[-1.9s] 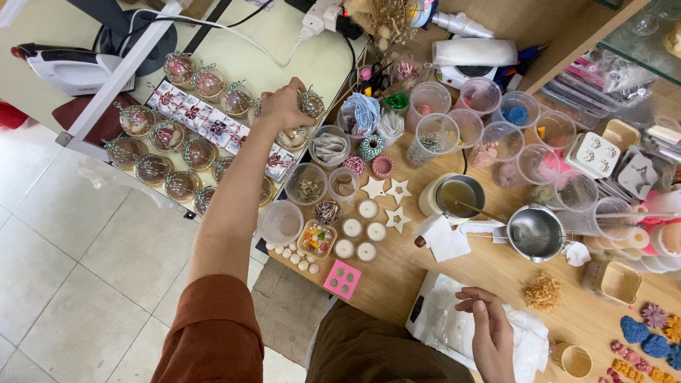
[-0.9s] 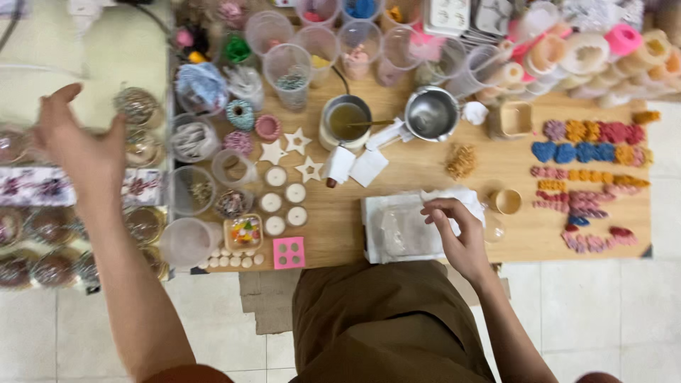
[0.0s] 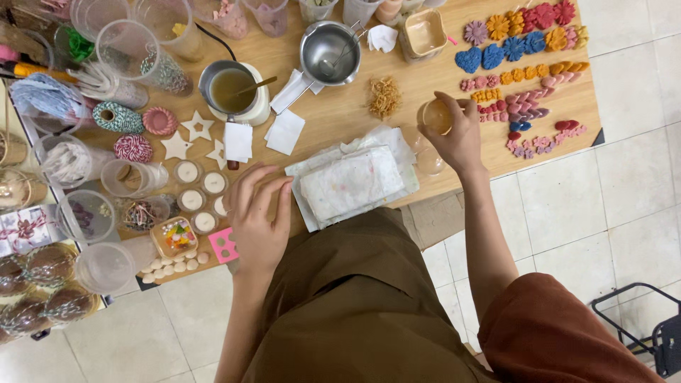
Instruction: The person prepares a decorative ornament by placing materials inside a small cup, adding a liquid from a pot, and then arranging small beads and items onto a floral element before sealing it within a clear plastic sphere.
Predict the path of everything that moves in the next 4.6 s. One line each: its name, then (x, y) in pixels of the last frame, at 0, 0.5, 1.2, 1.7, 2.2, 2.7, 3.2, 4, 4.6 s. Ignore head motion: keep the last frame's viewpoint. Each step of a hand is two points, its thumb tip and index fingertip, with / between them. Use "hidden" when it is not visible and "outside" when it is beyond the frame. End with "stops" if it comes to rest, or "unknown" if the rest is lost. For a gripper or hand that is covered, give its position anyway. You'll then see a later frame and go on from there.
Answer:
small round gold cup: (435, 116) (348, 190) (347, 196) stops
clump of tan shredded paper: (382, 97) (382, 97) (388, 102) (327, 179) (320, 202) (295, 222) (317, 209) hidden hidden
left hand: (288, 185)/(286, 179) (318, 198)/(313, 185) (313, 202)/(309, 186) (305, 145)/(337, 126) (307, 180)/(320, 151) (258, 175)/(311, 134) (306, 172)/(317, 134) (321, 167)/(350, 144) (304, 164)/(354, 145)
right hand: (423, 130)/(440, 96) (357, 202)/(353, 150) (383, 107)/(385, 90) (324, 196)/(322, 167) (318, 204)/(281, 183) (300, 220)/(263, 184) (320, 206)/(290, 175) (318, 181)/(301, 149) (319, 197)/(306, 161)

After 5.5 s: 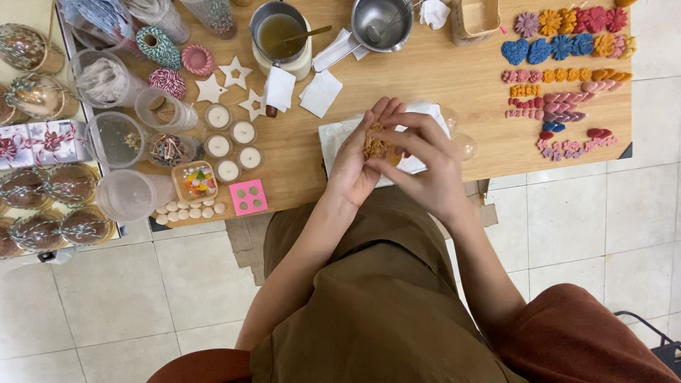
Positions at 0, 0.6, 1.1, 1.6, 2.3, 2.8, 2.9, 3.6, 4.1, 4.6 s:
small round gold cup: hidden (380, 145) (383, 145) (382, 147) (382, 146) (380, 147) (382, 150) (401, 159) (401, 159) (408, 156)
clump of tan shredded paper: (380, 147) (387, 149) (381, 141) (380, 146) (380, 145) (378, 145) (385, 160) stops
left hand: (363, 108)/(389, 94) (335, 110)/(342, 100) (378, 183)/(373, 158) (379, 186)/(367, 159) (378, 187)/(373, 152) (377, 189)/(372, 158) (373, 184)/(372, 164) (406, 177)/(411, 161) (399, 181)/(395, 149) (415, 185)/(409, 142)
right hand: (378, 160)/(383, 128) (386, 156)/(383, 137) (403, 164)/(387, 151) (405, 163)/(391, 151) (410, 163)/(398, 153) (401, 164)/(387, 145) (415, 155)/(403, 138) (439, 153)/(440, 133) (473, 191)/(504, 144) (459, 154)/(487, 136)

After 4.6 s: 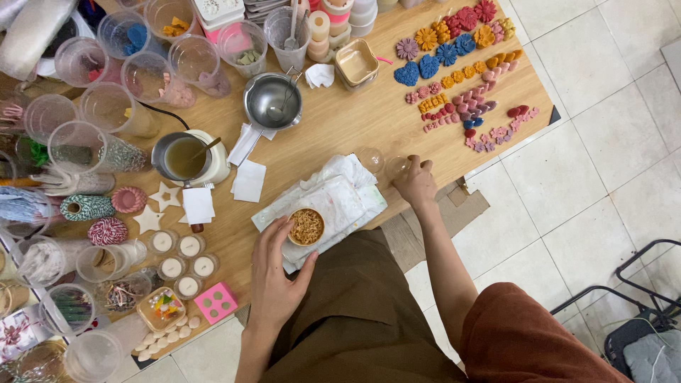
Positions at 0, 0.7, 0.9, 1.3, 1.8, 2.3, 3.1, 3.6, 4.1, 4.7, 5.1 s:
small round gold cup: (305, 227) (299, 232) (296, 240) (296, 240) (296, 240) (296, 240) (296, 240) (296, 240) (296, 240) (296, 240) (291, 251)
orange wax rose: outside outside outside outside outside outside outside (483, 55) (317, 219) (296, 250) (296, 248)
clear plastic half sphere: (369, 161) (375, 155) (376, 143) (382, 151) stops
left hand: (314, 254)/(290, 221) (299, 255)/(277, 225) (283, 253)/(266, 229) (262, 256)/(245, 247) (385, 229)/(386, 203) (418, 188)/(420, 178) (375, 187)/(375, 172) (313, 243)/(306, 220) (263, 277)/(231, 255) (270, 293)/(245, 267) (275, 293)/(253, 265)
right hand: (393, 181)/(410, 156) (367, 166)/(383, 130) (368, 158)/(384, 119) (368, 166)/(372, 140) (451, 115)/(466, 89) (505, 9)/outside outside (478, 65)/(509, 38) (313, 236)/(314, 203) (292, 266)/(282, 246) (287, 266)/(281, 246)

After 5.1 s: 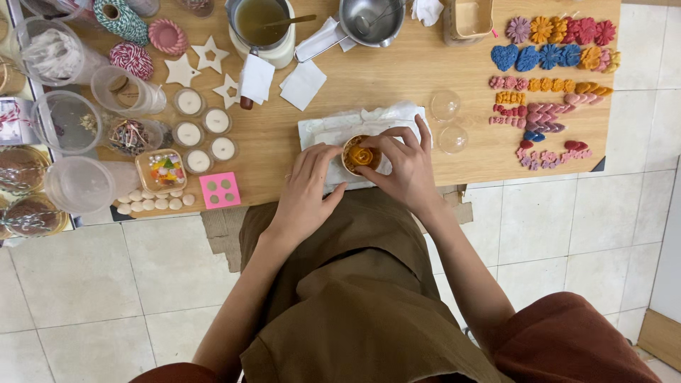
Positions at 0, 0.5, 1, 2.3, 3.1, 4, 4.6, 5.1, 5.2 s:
folded white tissue: (303, 84) (303, 84) (303, 84) (303, 84) (303, 84) (309, 100) (326, 116) (354, 16) (339, 13)
left hand: (344, 186)/(338, 149) (346, 184)/(340, 149) (351, 186)/(346, 149) (278, 157)/(265, 138) (231, 139)/(220, 129) (242, 121)/(233, 109) (245, 120)/(236, 105) stops
right hand: (359, 167)/(366, 144) (362, 163)/(370, 143) (365, 168)/(375, 137) (355, 107)/(362, 81) (316, 96)/(317, 92) (329, 97)/(315, 96) (327, 101)/(319, 96) (348, 12)/outside (335, 7)/outside

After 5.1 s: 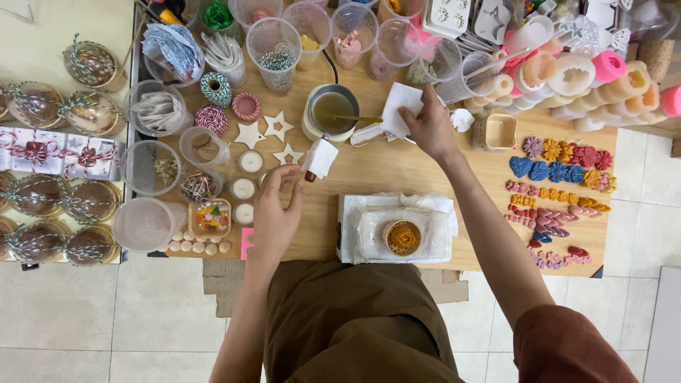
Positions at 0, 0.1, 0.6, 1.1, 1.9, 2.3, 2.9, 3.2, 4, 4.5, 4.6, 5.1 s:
folded white tissue: (401, 109) (389, 103) (372, 129) (372, 125) (346, 96) (351, 92) (368, 98) (369, 107) (362, 103) (359, 97) (362, 92) (341, 99)
gold stirring spoon: (358, 118) (358, 118) (348, 120) (348, 112) (332, 102) (331, 93) (350, 103) (348, 112) (332, 112) (337, 110) (340, 106) (327, 109)
left hand: (301, 183)/(296, 168) (304, 185)/(299, 169) (309, 186)/(305, 169) (307, 179)/(302, 166) (311, 172)/(301, 157) (320, 156)/(306, 148) (327, 157)/(321, 161) (329, 159)/(324, 160) (331, 157)/(327, 159) (327, 156)/(324, 158) (321, 155)/(319, 158) (311, 154)/(311, 156)
right hand: (402, 111)/(415, 92) (393, 105)/(400, 88) (382, 125)/(362, 114) (368, 119)/(365, 108) (343, 98)/(339, 92) (352, 97)/(338, 87) (367, 96)/(367, 90) (365, 101)/(366, 98) (363, 96)/(363, 93) (358, 85)/(358, 85) (363, 79)/(363, 78) (338, 91)/(341, 90)

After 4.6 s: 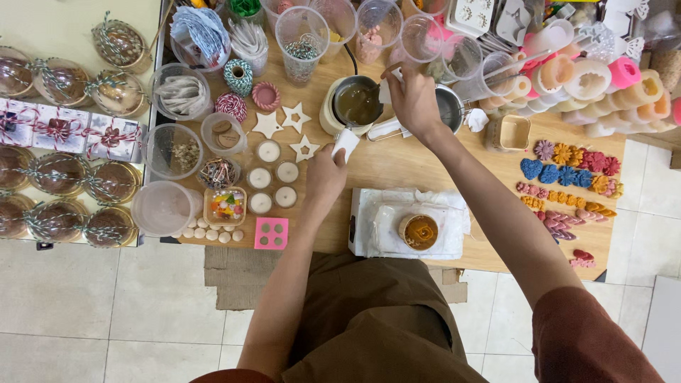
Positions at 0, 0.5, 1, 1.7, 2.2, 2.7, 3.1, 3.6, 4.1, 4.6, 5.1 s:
folded white tissue: (386, 89) (366, 95) (357, 97) (363, 94) (365, 88) (367, 81) (362, 83) (362, 86) (357, 96) (363, 96) (367, 96)
right hand: (389, 76)/(388, 75) (364, 87)/(367, 86) (358, 94)/(357, 91) (361, 90)/(360, 86) (361, 83)/(369, 84) (365, 72)/(366, 73) (357, 75)/(365, 78) (358, 79)/(356, 76) (358, 91)/(354, 86) (363, 93)/(357, 87) (364, 93)/(361, 91)

